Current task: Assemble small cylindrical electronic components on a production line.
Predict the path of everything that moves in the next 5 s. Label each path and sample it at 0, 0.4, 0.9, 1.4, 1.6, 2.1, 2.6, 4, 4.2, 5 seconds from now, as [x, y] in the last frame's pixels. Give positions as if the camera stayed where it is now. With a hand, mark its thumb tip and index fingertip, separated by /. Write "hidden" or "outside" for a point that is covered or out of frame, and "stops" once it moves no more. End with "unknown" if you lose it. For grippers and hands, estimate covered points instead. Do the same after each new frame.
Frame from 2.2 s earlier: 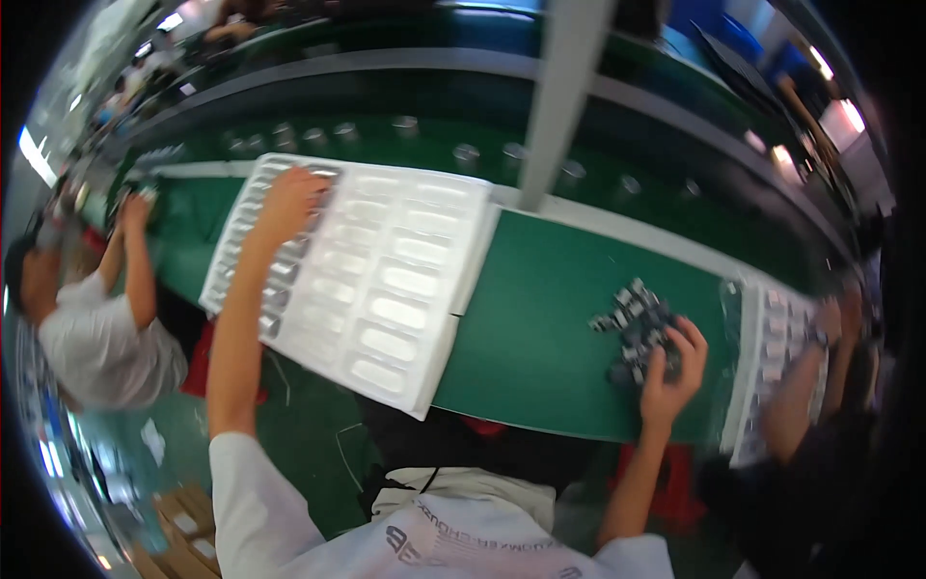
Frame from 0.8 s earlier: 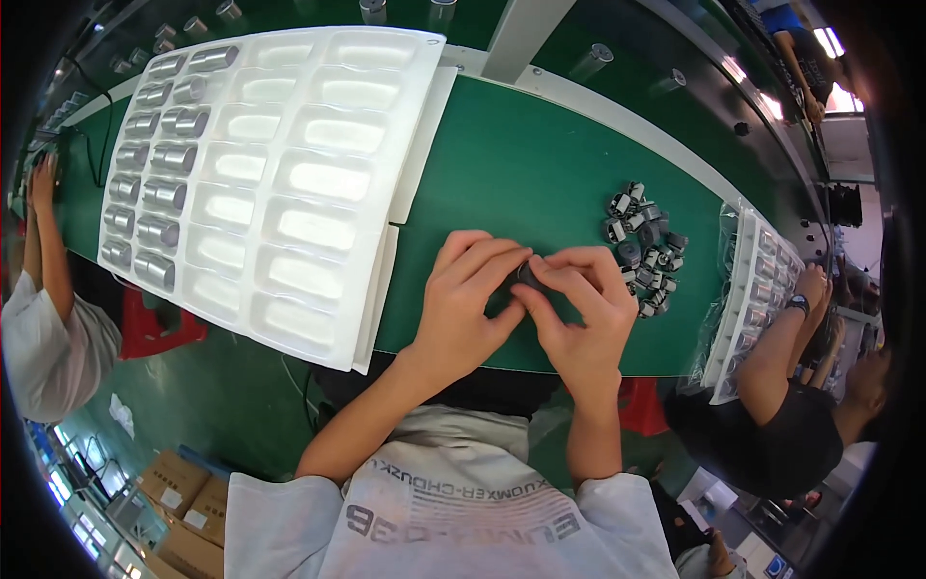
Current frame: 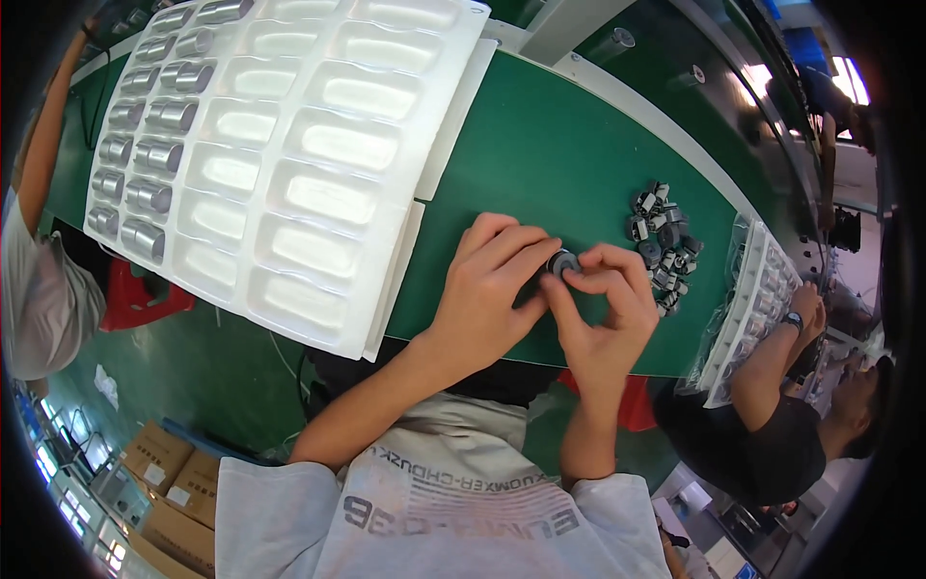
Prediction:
silver cylindrical shell: [551, 268] [568, 262] [708, 95] [718, 93] stops
gray plug insert: [564, 262] [577, 259] [711, 91] [723, 87] stops
silver cylindrical shell: [195, 43] [195, 43] [195, 43] [182, 81] [178, 92] [557, 367] [562, 277] [561, 285] [556, 284] [682, 101]
gray plug insert: hidden hidden hidden hidden hidden [658, 237] [638, 282] [576, 289] [571, 288] [683, 95]
left hand: [537, 284]/[555, 243] [543, 280]/[560, 240] [475, 339]/[507, 303] [210, 86]/[224, 59] [160, 109]/[177, 75] [508, 377]/[579, 371] [539, 285]/[555, 254] [537, 295]/[552, 261] [538, 291]/[549, 258] [234, 159]/[246, 132]
right hand: [553, 272]/[580, 278] [658, 312]/[642, 310] [675, 91]/[697, 95] [720, 196]/[718, 190] [692, 219]/[693, 199] [627, 240]/[636, 218] [584, 285]/[612, 270] [598, 309]/[613, 311] [594, 329]/[602, 364] [665, 90]/[681, 89]

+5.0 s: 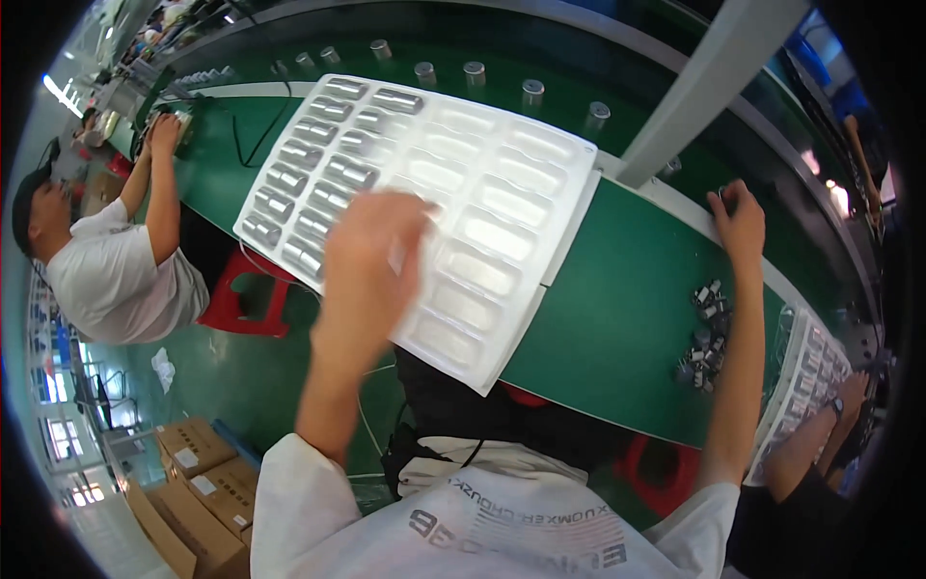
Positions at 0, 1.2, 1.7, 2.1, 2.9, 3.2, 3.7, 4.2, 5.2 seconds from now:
silver cylindrical shell: [726, 201] [591, 120] stops
gray plug insert: [728, 195] [594, 111] stops
silver cylindrical shell: hidden [600, 345] [606, 340] [593, 333] [607, 341] [613, 341] [619, 346] [668, 278] [699, 184]
gray plug insert: hidden [674, 333] [637, 340] [652, 336] [623, 338] [629, 340] [631, 345] [677, 275] [706, 178]
silver cylindrical shell: hidden [343, 142] [343, 142] [343, 142] [343, 142] [343, 142] [343, 142] [343, 142] [416, 191]
left hand: [411, 228]/[426, 213] [607, 347]/[622, 329] [598, 348]/[610, 322] [592, 343]/[609, 300] [605, 347]/[607, 329] [605, 350]/[613, 328] [614, 354]/[615, 332] [607, 377]/[612, 327] [413, 205]/[420, 172]
right hand: [715, 192]/[728, 189] [663, 352]/[685, 307] [631, 357]/[649, 331] [644, 352]/[662, 337] [615, 354]/[631, 346] [621, 357]/[635, 347] [744, 430]/[705, 444] [662, 287]/[673, 260] [700, 303]/[712, 277]

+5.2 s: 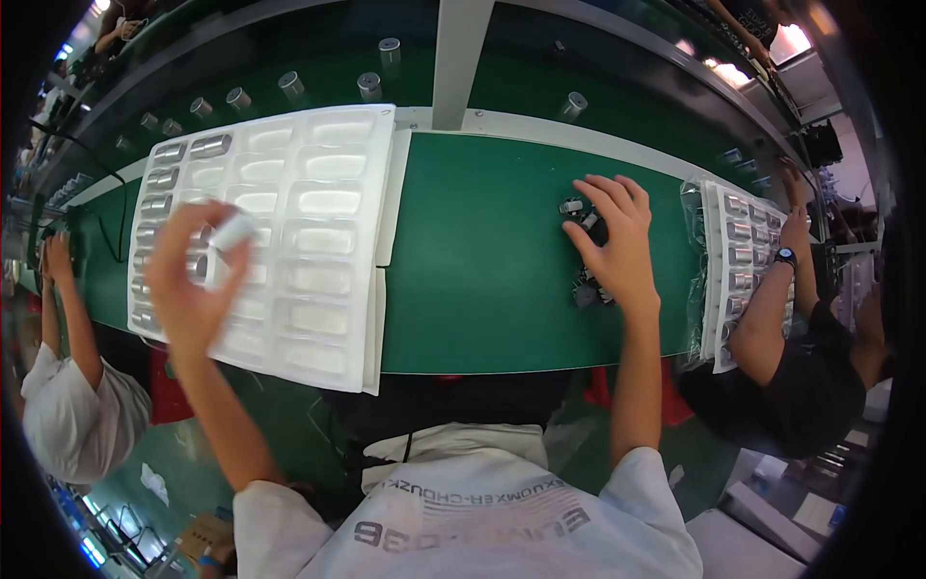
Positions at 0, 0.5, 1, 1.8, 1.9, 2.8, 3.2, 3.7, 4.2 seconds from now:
silver cylindrical shell: [231, 232] [499, 298] [500, 287] [492, 290] [488, 292] [564, 161] [567, 104] stops
gray plug insert: hidden [540, 250] [494, 288] [477, 286] [473, 288] [571, 156] [574, 97] stops
silver cylindrical shell: hidden hidden hidden hidden hidden hidden hidden [320, 318] [508, 292]
gray plug insert: hidden hidden hidden hidden hidden hidden hidden [602, 214] [584, 223]
left hand: [237, 245]/[226, 213] [505, 300]/[499, 276] [499, 287]/[490, 285] [506, 306]/[506, 276] [506, 306]/[505, 276] [488, 333]/[481, 302] [186, 251]/[194, 225] [332, 312]/[325, 264] [505, 305]/[505, 273]
right hand: [583, 218]/[585, 188] [556, 258]/[562, 234] [502, 301]/[524, 299] [514, 305]/[519, 291] [514, 304]/[519, 291] [581, 158]/[590, 131] [604, 105]/[612, 83] [591, 235]/[586, 215] [579, 236]/[576, 209]

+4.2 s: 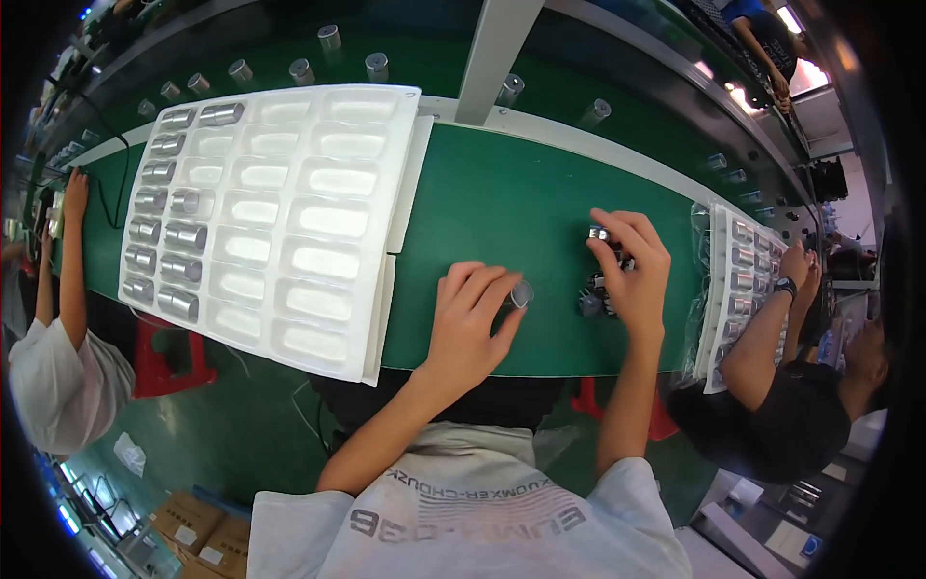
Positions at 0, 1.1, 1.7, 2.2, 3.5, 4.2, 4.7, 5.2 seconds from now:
silver cylindrical shell: [518, 295] [497, 290] [487, 288] [477, 292] [615, 115] [512, 91] stops
gray plug insert: [600, 234] [522, 291] [513, 283] [509, 286] [624, 110] [577, 96] stops
silver cylindrical shell: [184, 203] [184, 203] [184, 203] [184, 203] [184, 203] [187, 197] [200, 257] [511, 297]
gray plug insert: hidden hidden hidden hidden hidden [610, 228] [548, 275] [528, 297]
left hand: [513, 308]/[518, 276] [514, 304]/[513, 272] [506, 299]/[514, 273] [510, 300]/[516, 274] [252, 273]/[260, 240] [175, 204]/[176, 186] [218, 258]/[199, 235] [505, 309]/[506, 282]
right hand: [594, 247]/[595, 220] [538, 307]/[554, 292] [522, 300]/[520, 283] [524, 303]/[520, 285] [608, 109]/[624, 108] [613, 234]/[624, 215] [534, 290]/[544, 253] [524, 316]/[537, 297]

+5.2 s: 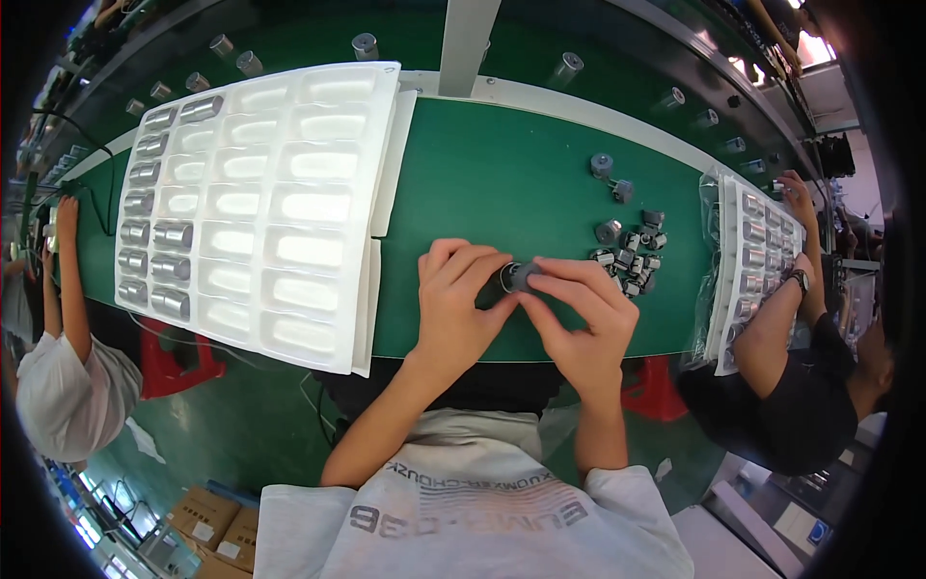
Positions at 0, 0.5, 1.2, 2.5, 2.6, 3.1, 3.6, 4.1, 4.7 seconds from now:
silver cylindrical shell: [509, 276] [511, 281] [518, 282] [534, 59] stops
gray plug insert: [527, 276] [510, 275] [506, 278] [539, 49] stops
silver cylindrical shell: [210, 107] [210, 107] [210, 107] [205, 113] [205, 109] [469, 303] [522, 282] [496, 257] [521, 269]
gray plug insert: [600, 165] [600, 165] [600, 165] [600, 165] [600, 165] [593, 200] [567, 267] [570, 267] [539, 271]
left hand: [505, 290]/[504, 261] [510, 290]/[508, 266] [514, 292]/[508, 270] [200, 129]/[208, 101] [202, 125]/[211, 98] [473, 318]/[484, 258] [526, 289]/[518, 260] [482, 276]/[498, 233] [495, 281]/[515, 246]
right hand: [523, 296]/[536, 276] [523, 296]/[529, 275] [529, 301]/[534, 283] [618, 105]/[614, 79] [617, 163]/[610, 122] [594, 212]/[598, 189] [564, 283]/[586, 246] [568, 283]/[587, 254] [541, 295]/[546, 279]

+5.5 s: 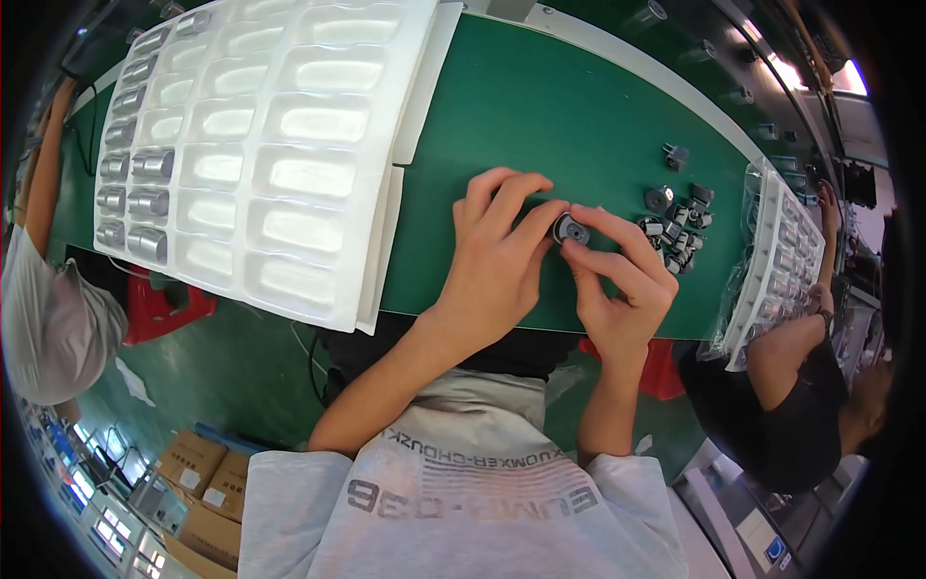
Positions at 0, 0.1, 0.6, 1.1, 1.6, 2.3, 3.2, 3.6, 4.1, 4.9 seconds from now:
silver cylindrical shell: [563, 230] [562, 230] [578, 234] [683, 40] [661, 3] stops
gray plug insert: [574, 230] [573, 230] [582, 232] [683, 37] outside stops
silver cylindrical shell: [161, 162] [161, 162] [161, 162] [161, 162] [151, 182] [538, 225] [564, 221] [534, 229] [534, 234] [533, 238]
gray plug insert: [676, 156] [676, 156] [676, 156] [676, 156] [676, 156] [656, 175] [625, 216] [595, 227] [553, 231] [549, 230]
left hand: [531, 241]/[560, 208] [536, 249]/[565, 212] [548, 247]/[558, 212] [277, 202]/[276, 158] [148, 197]/[147, 169] [539, 229]/[560, 192] [554, 240]/[565, 206] [531, 242]/[534, 210] [527, 239]/[531, 220] [545, 245]/[532, 230]
right hand: [570, 255]/[569, 241] [571, 252]/[576, 245] [553, 235]/[578, 228] [658, 37]/[671, 38] [658, 184]/[679, 127] [647, 205]/[664, 173] [619, 230]/[637, 193] [577, 245]/[605, 230] [534, 251]/[560, 236] [590, 287]/[590, 307]

